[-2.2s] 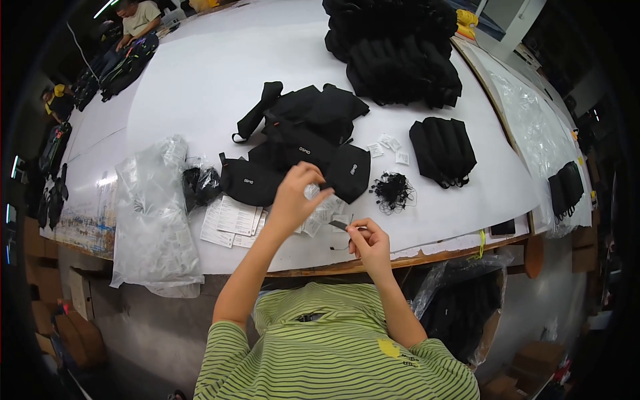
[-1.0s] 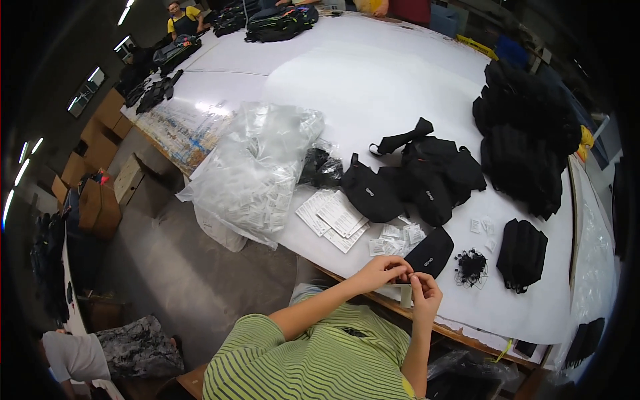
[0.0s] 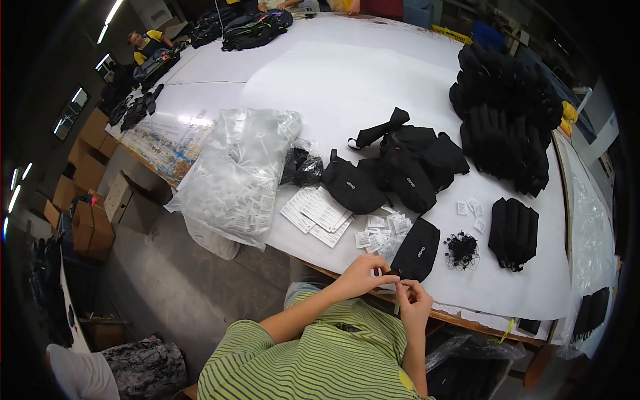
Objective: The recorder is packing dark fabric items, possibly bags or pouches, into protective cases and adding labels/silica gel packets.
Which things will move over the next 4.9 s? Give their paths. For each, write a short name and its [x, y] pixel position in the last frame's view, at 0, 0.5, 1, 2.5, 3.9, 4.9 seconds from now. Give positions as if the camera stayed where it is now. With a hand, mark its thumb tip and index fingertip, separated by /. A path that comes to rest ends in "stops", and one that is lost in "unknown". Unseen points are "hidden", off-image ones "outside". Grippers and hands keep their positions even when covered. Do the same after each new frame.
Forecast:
black hang tag with string: [397, 303] [390, 284] [386, 287] [399, 294] [389, 300] hidden
left hand: [394, 282]/[388, 272] [388, 280]/[391, 275] [388, 258]/[386, 258] [402, 273]/[400, 274] [400, 282]/[396, 284] [402, 343]/[399, 337]
right hand: [398, 286]/[399, 286] [392, 286]/[394, 282] [400, 280]/[404, 277] [410, 270]/[411, 279] [402, 280]/[406, 288] [400, 274]/[422, 252]

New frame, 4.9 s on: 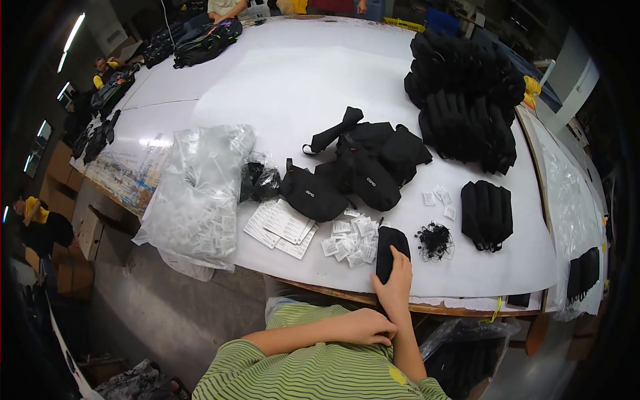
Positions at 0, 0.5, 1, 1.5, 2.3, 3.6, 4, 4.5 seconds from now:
black zip pouch with white logo: [392, 254] [394, 277] [375, 289] [359, 279] [337, 284] [341, 335] [346, 330] [353, 314]
black hang tag with string: hidden hidden hidden hidden [410, 322] [413, 269] [397, 275] [358, 296]
left hand: [389, 342]/[385, 336] [380, 292]/[393, 279] [368, 298]/[369, 291] [349, 280]/[350, 273] [331, 288]/[326, 278] [330, 340]/[328, 332] [334, 334]/[334, 321] [350, 325]/[351, 314]
right hand: [375, 274]/[393, 249] [407, 277]/[405, 267] [388, 284]/[381, 277] [372, 312]/[374, 288] [448, 306]/[404, 279] [412, 269]/[406, 270] [403, 270]/[404, 288] [365, 305]/[373, 308]

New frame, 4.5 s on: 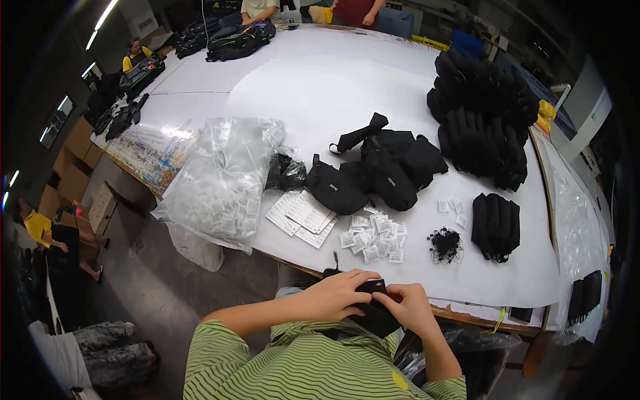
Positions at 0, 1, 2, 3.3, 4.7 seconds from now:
black zip pouch with white logo: [365, 305] [376, 290] [379, 256] [381, 278] [372, 261]
left hand: [361, 315]/[364, 304] [362, 220]/[364, 217] [373, 251]/[385, 246] [388, 275]/[389, 264] [376, 241]/[377, 245]
right hand: [377, 297]/[384, 302] [388, 311]/[396, 301] [389, 281]/[389, 271] [416, 245]/[421, 238] [413, 234]/[416, 231]

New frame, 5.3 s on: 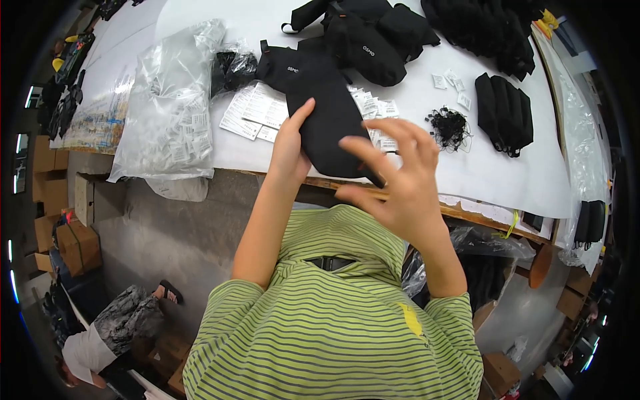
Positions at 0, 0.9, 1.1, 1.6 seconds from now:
black zip pouch with white logo: [330, 122] [368, 175] [415, 144] [539, 126]
left hand: [318, 102]/[334, 105] [317, 142]/[329, 144] [287, 119]/[288, 112] [252, 120]/[223, 106]
right hand: [356, 181]/[354, 150] [419, 181]/[415, 166] [459, 156]/[456, 142] [537, 150]/[546, 136]

